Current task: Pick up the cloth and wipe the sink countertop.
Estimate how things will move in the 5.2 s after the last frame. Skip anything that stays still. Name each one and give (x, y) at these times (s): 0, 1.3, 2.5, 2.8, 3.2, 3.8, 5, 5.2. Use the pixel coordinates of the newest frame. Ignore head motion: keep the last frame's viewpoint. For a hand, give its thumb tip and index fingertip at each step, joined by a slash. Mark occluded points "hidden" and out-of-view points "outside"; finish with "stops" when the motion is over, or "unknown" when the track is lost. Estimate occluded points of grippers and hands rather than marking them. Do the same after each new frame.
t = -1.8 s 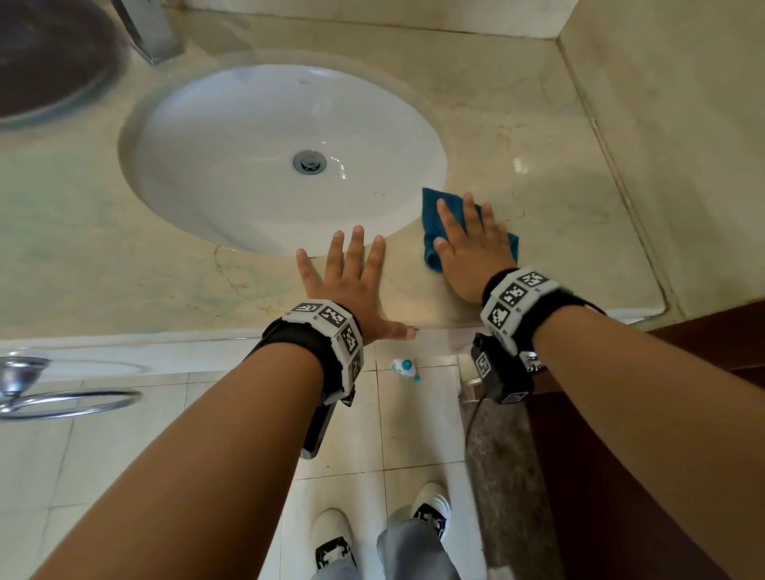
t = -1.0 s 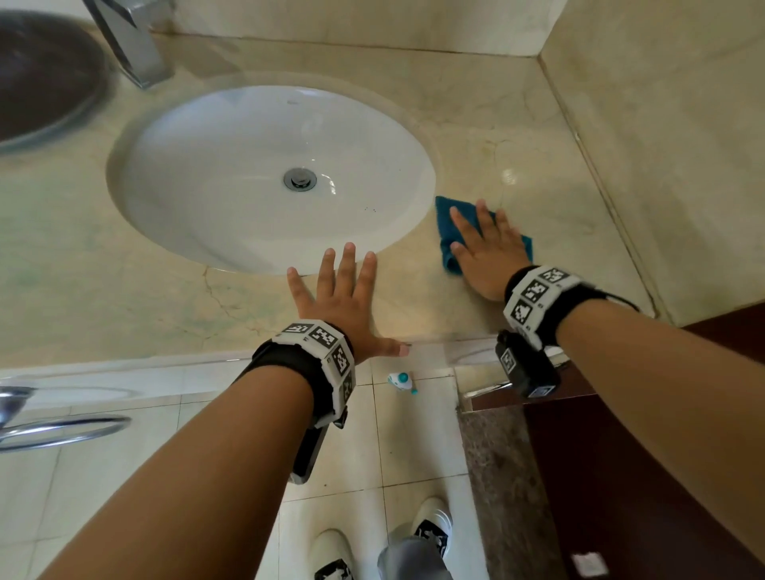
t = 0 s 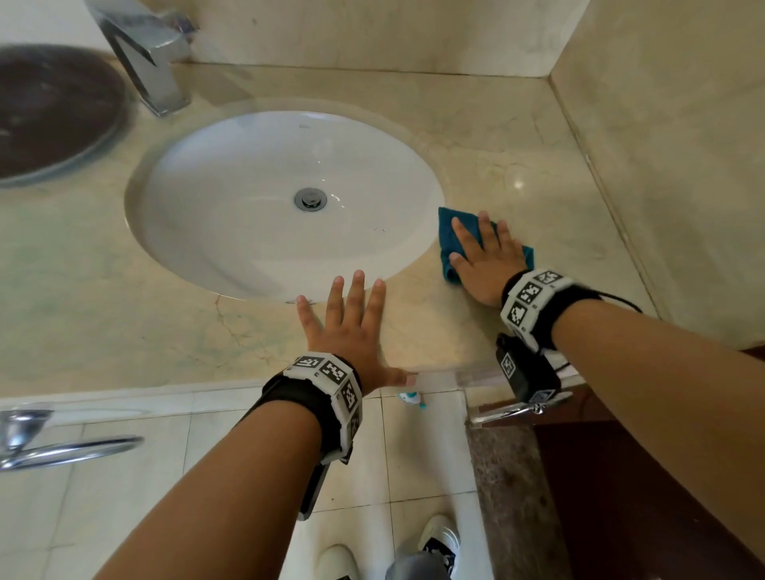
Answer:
teal cloth: (483, 249) (410, 329) (343, 322) (329, 327) (242, 335) (232, 317) (206, 326) (183, 325)
left hand: (417, 372)/(377, 277) (260, 373)/(196, 292) (256, 376)/(198, 295) (252, 378)/(205, 296) (144, 403)/(119, 300) (143, 396)/(119, 298) stops
right hand: (452, 255)/(457, 221) (370, 344)/(380, 293) (311, 342)/(309, 291) (288, 337)/(304, 287) (200, 342)/(218, 291) (194, 328)/(210, 280) (159, 331)/(183, 282) (138, 339)/(151, 288)

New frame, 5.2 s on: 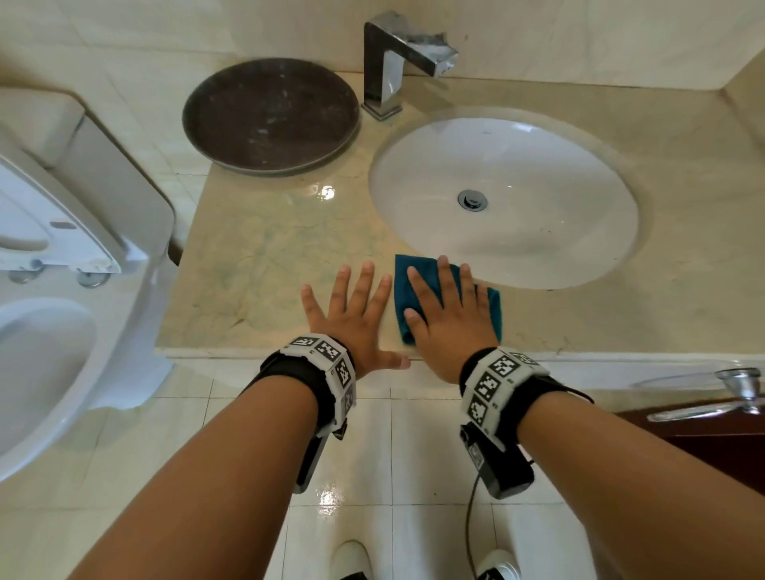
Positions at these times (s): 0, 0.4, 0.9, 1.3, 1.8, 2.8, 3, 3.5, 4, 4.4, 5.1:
teal cloth: (446, 300) (487, 305) (387, 288) (374, 271) (372, 291) (532, 304) (509, 312) (361, 317) (276, 287) (307, 282) (338, 229)
left hand: (413, 358)/(385, 272) (395, 345)/(363, 266) (361, 350)/(309, 263) (360, 352)/(312, 262) (359, 351)/(309, 260) (358, 353)/(314, 261) (355, 355)/(313, 263) (256, 350)/(216, 263) (255, 357)/(211, 264) (254, 350)/(216, 263) (256, 353)/(209, 259)
right hand: (408, 310)/(414, 266) (447, 309)/(465, 268) (354, 302)/(356, 257) (342, 285)/(342, 243) (339, 307)/(339, 263) (497, 304)/(511, 267) (468, 316)/(488, 276) (323, 326)/(336, 281) (245, 301)/(242, 262) (274, 295)/(278, 252) (304, 239)/(313, 207)

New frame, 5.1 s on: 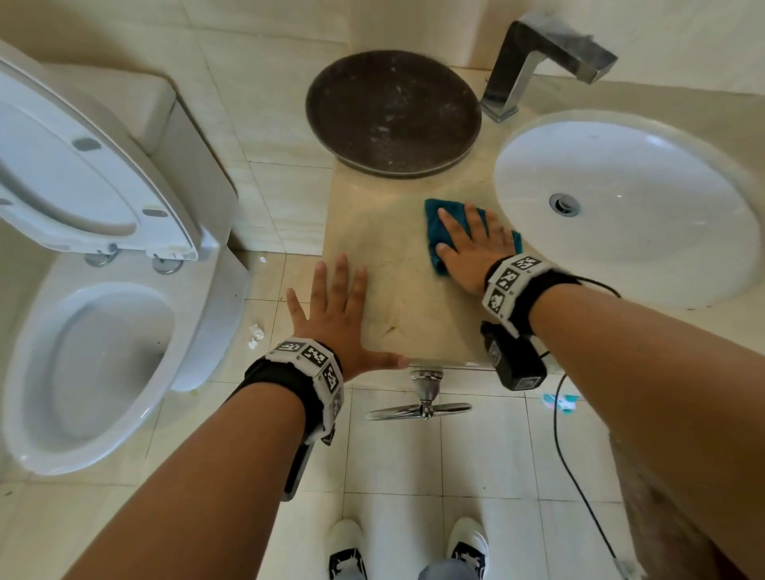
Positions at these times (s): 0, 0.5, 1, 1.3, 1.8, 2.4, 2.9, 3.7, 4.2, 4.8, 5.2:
teal cloth: (471, 237) (443, 294) (416, 227) (458, 240) (397, 326) (400, 251) (464, 253) (440, 252) (457, 275) (395, 281) (471, 281)
left hand: (409, 362)/(358, 265) (410, 363)/(360, 264) (410, 363)/(361, 261) (408, 364)/(362, 261) (354, 364)/(305, 266) (406, 331)/(359, 253) (413, 344)/(364, 256) (461, 276)/(443, 226) (491, 301)/(480, 257) (439, 291)/(402, 252) (514, 299)/(489, 256)
right hand: (437, 246)/(441, 212) (412, 312)/(407, 264) (389, 239)/(382, 205) (426, 251)/(425, 213) (378, 356)/(348, 319) (369, 268)/(359, 234) (424, 266)/(425, 227) (523, 295)/(535, 254) (548, 301)/(557, 261) stops

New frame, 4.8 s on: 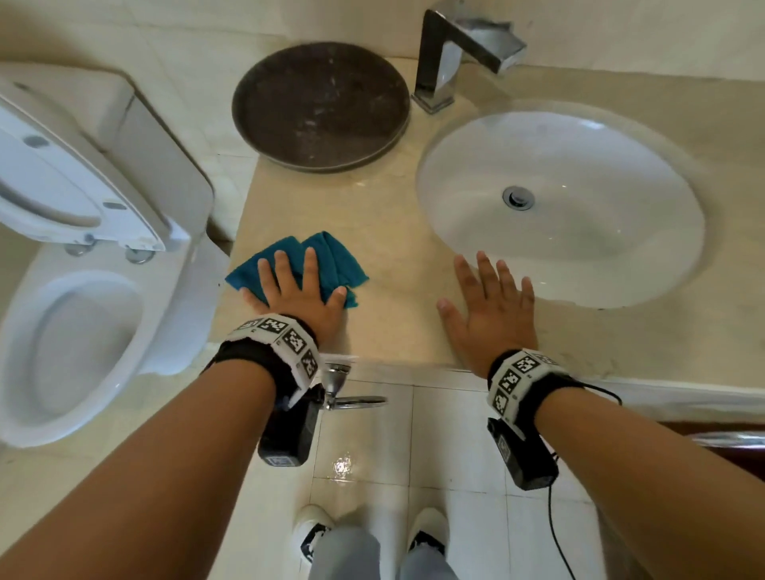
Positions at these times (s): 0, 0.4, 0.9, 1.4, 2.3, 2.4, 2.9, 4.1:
teal cloth: (299, 275) (377, 276) (320, 236) (363, 208) (375, 280) (356, 292) (261, 293) (339, 278)
left hand: (342, 286)/(310, 246) (418, 295)/(400, 251) (365, 242)/(325, 206) (402, 214)/(379, 178) (405, 296)/(402, 250) (387, 307)/(382, 261) (299, 299)/(275, 259) (372, 293)/(364, 246)
right hand: (445, 302)/(461, 256) (448, 302)/(462, 256) (448, 301)/(461, 255) (446, 300)/(461, 255) (449, 297)/(462, 255) (448, 299)/(461, 256) (416, 288)/(453, 251) (414, 286)/(451, 249)

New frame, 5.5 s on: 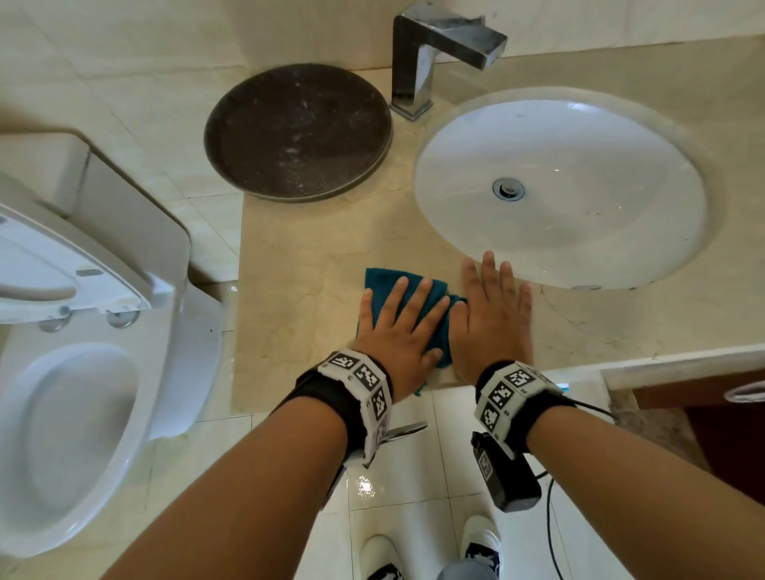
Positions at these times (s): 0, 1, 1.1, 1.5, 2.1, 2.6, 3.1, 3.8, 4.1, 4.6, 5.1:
teal cloth: (412, 319) (308, 305) (303, 326) (309, 326) (326, 245) (373, 286) (478, 316) (453, 316) (510, 324) (407, 309) (313, 314)
left hand: (443, 346)/(445, 291) (337, 313)/(323, 267) (334, 335)/(316, 287) (349, 336)/(326, 286) (365, 252)/(341, 212) (411, 299)/(391, 251) (523, 332)/(500, 278) (490, 332)/(469, 280) (559, 347)/(537, 291) (444, 316)/(420, 274) (361, 314)/(322, 274)
right hand: (460, 302)/(471, 257) (449, 299)/(468, 258) (450, 299)/(469, 258) (449, 300)/(469, 259) (450, 300)/(466, 258) (453, 301)/(467, 256) (568, 294)/(561, 269) (574, 295)/(557, 273) (577, 294)/(559, 274) (559, 292)/(552, 261) (452, 303)/(472, 254)

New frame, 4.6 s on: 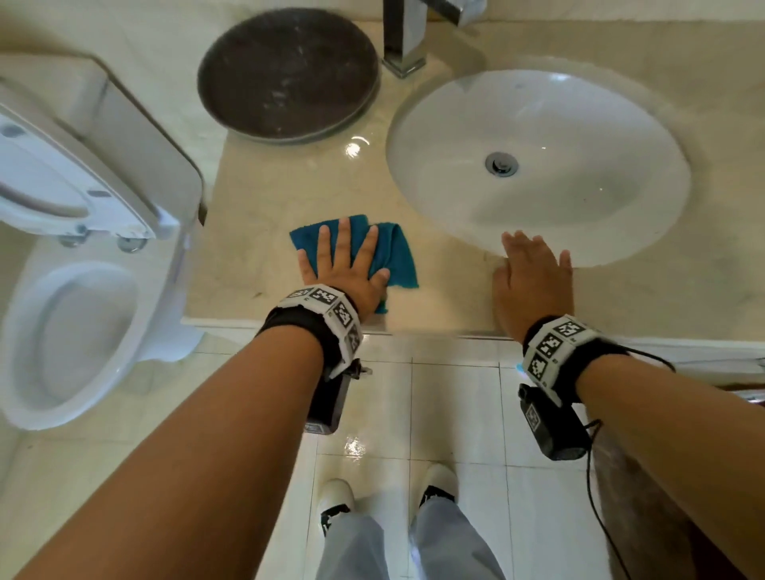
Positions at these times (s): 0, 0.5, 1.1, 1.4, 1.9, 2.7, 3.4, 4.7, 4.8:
teal cloth: (355, 257) (268, 248) (302, 192) (311, 201) (323, 215) (306, 212) (337, 167) (319, 158) (314, 157)
round dark brown tray: (288, 74) (288, 74) (288, 74) (288, 74) (288, 74) (288, 74) (298, 83) (201, 67) (193, 57)
left hand: (387, 268)/(374, 226) (311, 255)/(284, 213) (337, 205)/(323, 163) (335, 216)/(337, 171) (326, 243)/(335, 202) (246, 144)/(245, 115) (231, 117)/(219, 108) (124, 101)/(113, 87) (115, 98)/(105, 81)
right hand: (503, 261)/(506, 233) (397, 256)/(428, 215) (400, 254)/(429, 214) (398, 253)/(428, 213) (377, 228)/(390, 183) (298, 219)/(300, 181) (341, 165)/(330, 143) (297, 167)/(304, 143) (297, 168)/(295, 142)

